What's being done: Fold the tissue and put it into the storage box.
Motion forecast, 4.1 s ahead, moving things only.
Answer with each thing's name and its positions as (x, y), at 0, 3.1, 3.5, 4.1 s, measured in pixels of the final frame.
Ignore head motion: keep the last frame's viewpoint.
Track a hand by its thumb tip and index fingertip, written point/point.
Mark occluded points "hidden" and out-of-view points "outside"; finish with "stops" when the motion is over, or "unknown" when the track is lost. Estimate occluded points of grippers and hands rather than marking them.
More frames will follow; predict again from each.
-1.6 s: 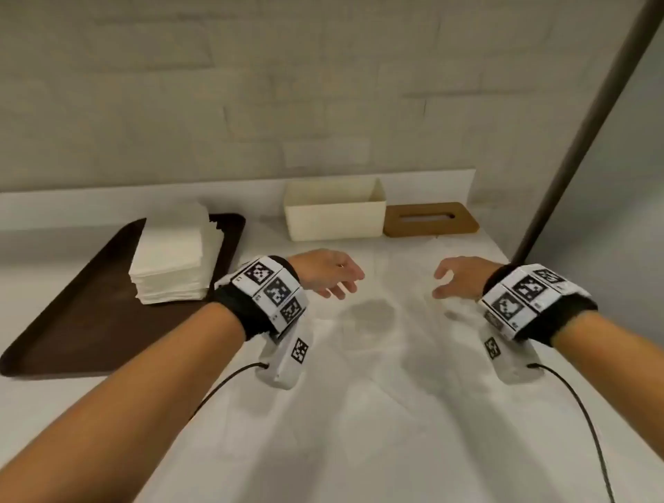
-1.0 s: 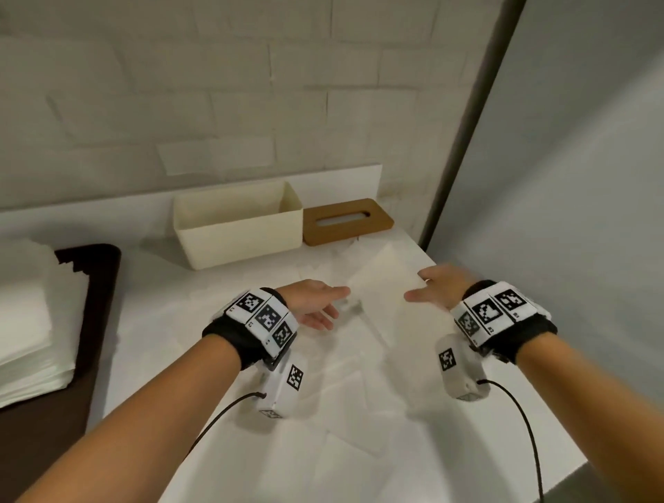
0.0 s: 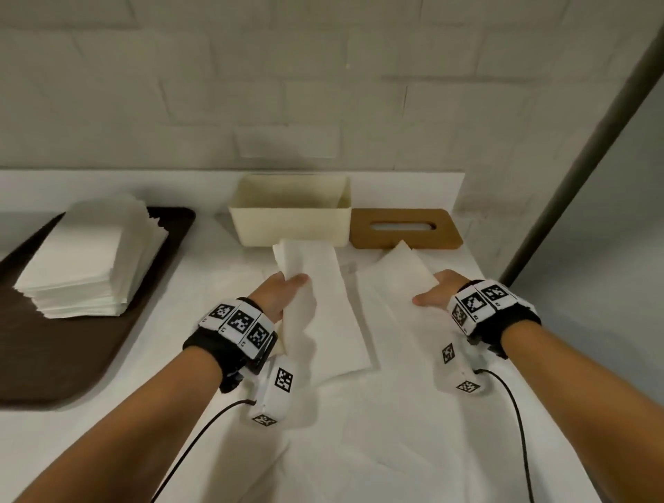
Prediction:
white paper tissues: (322, 309) (328, 282) (333, 267) (333, 272)
left hand: (306, 276)/(305, 281) (302, 247)/(317, 253) (293, 229)/(319, 238) (324, 233)/(338, 236)
right hand: (410, 299)/(431, 282) (358, 245)/(355, 239) (351, 234)/(351, 234) (338, 253)/(340, 253)

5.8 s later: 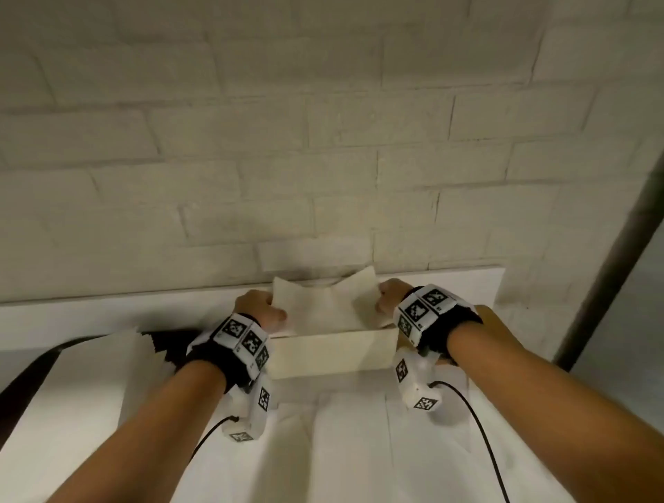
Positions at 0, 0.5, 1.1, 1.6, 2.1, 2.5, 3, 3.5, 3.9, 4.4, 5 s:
white paper tissues: hidden hidden (499, 424) (477, 363) (454, 390) (431, 455) (457, 469) (433, 450) (421, 461) (420, 453) (420, 489)
left hand: (285, 310)/(276, 306) (304, 301)/(291, 284) (454, 398)/(447, 388) (485, 380)/(459, 350) (461, 389)/(453, 382) (423, 462)/(427, 438) (456, 430)/(463, 430) (383, 388)/(432, 398) (405, 424)/(416, 424) (376, 409)/(414, 429) (387, 432)/(417, 444)
right hand: (375, 301)/(376, 292) (400, 293)/(400, 284) (520, 414)/(540, 398) (500, 349)/(493, 327) (550, 502)/(564, 478) outside/(576, 491) (540, 410)/(540, 367) (445, 416)/(447, 404) (423, 421)/(424, 400) (432, 436)/(429, 424) (421, 451)/(428, 455)

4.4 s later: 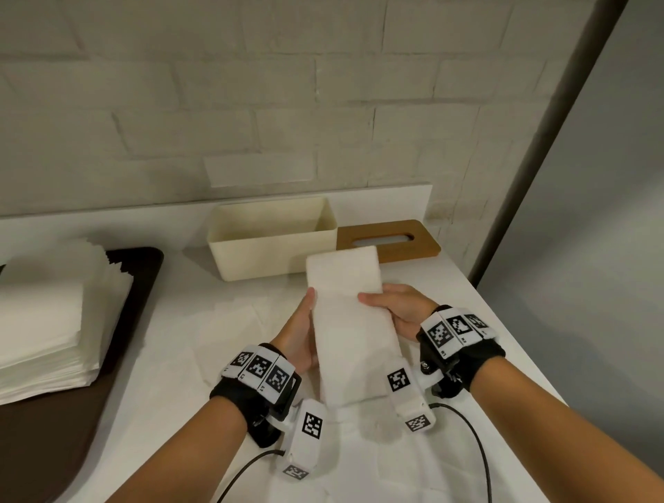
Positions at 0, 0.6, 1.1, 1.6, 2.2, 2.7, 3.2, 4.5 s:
white paper tissues: (352, 324) (351, 349) (319, 309) (269, 327) (275, 308) (331, 301) (335, 296) (339, 308)
left hand: (314, 287)/(346, 304) (323, 304)/(348, 314) (304, 281)/(312, 277) (247, 299)/(256, 288) (256, 278)/(267, 271) (294, 245)/(334, 250) (331, 267)/(331, 259) (314, 329)/(314, 303)
right hand: (358, 305)/(358, 302) (351, 320)/(357, 325) (386, 326)/(395, 312) (353, 335)/(370, 316) (370, 247)/(372, 244) (338, 266)/(337, 265) (343, 261)/(340, 261) (370, 322)/(366, 306)

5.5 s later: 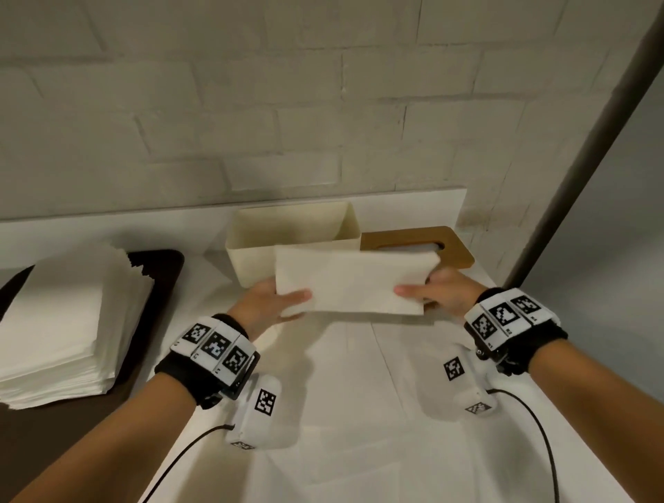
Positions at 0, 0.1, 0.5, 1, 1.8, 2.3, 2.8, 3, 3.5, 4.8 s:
white paper tissues: (353, 280) (334, 239) (297, 224) hidden hidden hidden hidden hidden hidden hidden
white paper tissues: hidden hidden hidden hidden (429, 406) (428, 375) (422, 348) (426, 334) (424, 324) (302, 316)
left hand: (311, 292)/(313, 278) (292, 251)/(294, 239) (260, 232)/(252, 225) (277, 220)/(257, 201) (418, 356)/(398, 338) (421, 308)/(418, 304) (421, 326)/(417, 325) (422, 304)/(419, 302) (439, 283)/(440, 285) (299, 281)/(301, 275)
right hand: (392, 292)/(397, 285) (381, 249)/(380, 243) unknown

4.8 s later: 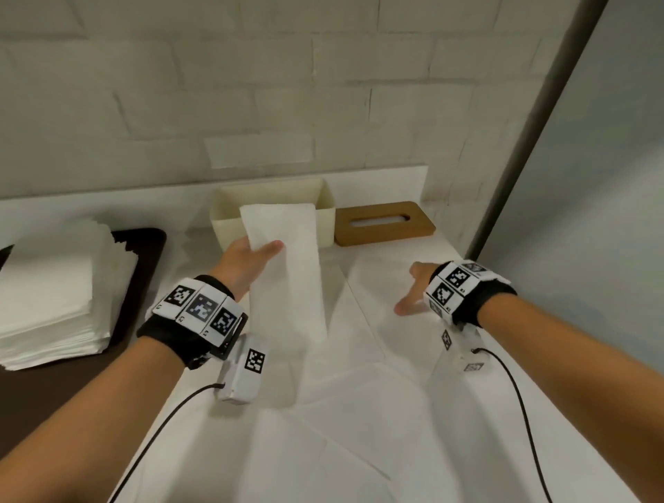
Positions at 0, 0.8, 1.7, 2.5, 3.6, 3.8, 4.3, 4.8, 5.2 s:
white paper tissues: (285, 273) (307, 246) (316, 271) (309, 257) (209, 300) (216, 300) (256, 295) (277, 281) (219, 289)
left hand: (281, 240)/(282, 238) (299, 207)/(303, 212) (310, 223)/(313, 230) (283, 210)/(299, 220) (191, 267)/(191, 265) (200, 265)/(205, 263) (233, 247)/(239, 250) (236, 223)/(265, 228) (203, 259)/(206, 255)
right hand: (391, 312)/(414, 279) (406, 202)/(407, 193) (348, 215)/(356, 217) (384, 209)/(385, 204) (323, 298)/(345, 281) (327, 286)/(341, 284) (350, 227)/(351, 216) (291, 250)/(299, 228) (305, 286)/(316, 279)

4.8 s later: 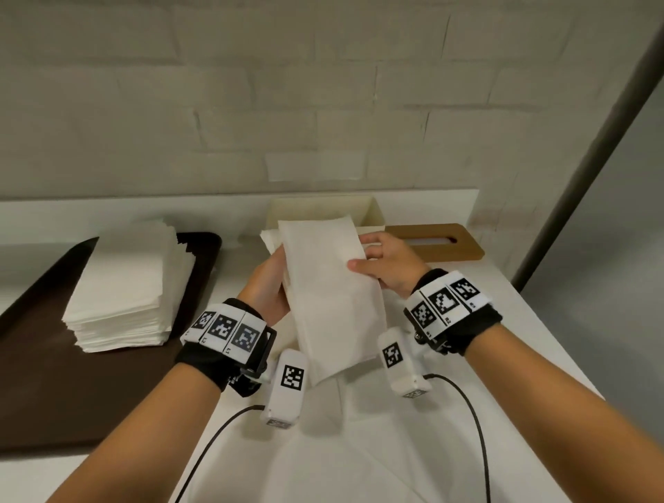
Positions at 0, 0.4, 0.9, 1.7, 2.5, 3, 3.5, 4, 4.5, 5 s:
white paper tissues: (330, 294) (274, 296) (262, 300) (357, 289) (356, 278) (399, 263) (444, 301) (442, 276) (431, 263) (428, 269)
left hand: (299, 234)/(323, 241) (264, 266)/(265, 262) (249, 267)/(247, 263) (335, 228)/(347, 240) (318, 213)/(343, 224) (405, 265)/(402, 246) (401, 302)/(403, 281) (397, 278)/(401, 262) (391, 268)/(395, 256) (398, 262)/(387, 250)
right hand: (346, 264)/(353, 243) (353, 300)/(362, 295) (354, 259)/(360, 250) (362, 244)/(364, 232) (364, 246)/(364, 241) (408, 255)/(410, 237) (486, 299)/(485, 287) (484, 284)/(481, 268) (468, 268)/(466, 265) (464, 275)/(460, 255)

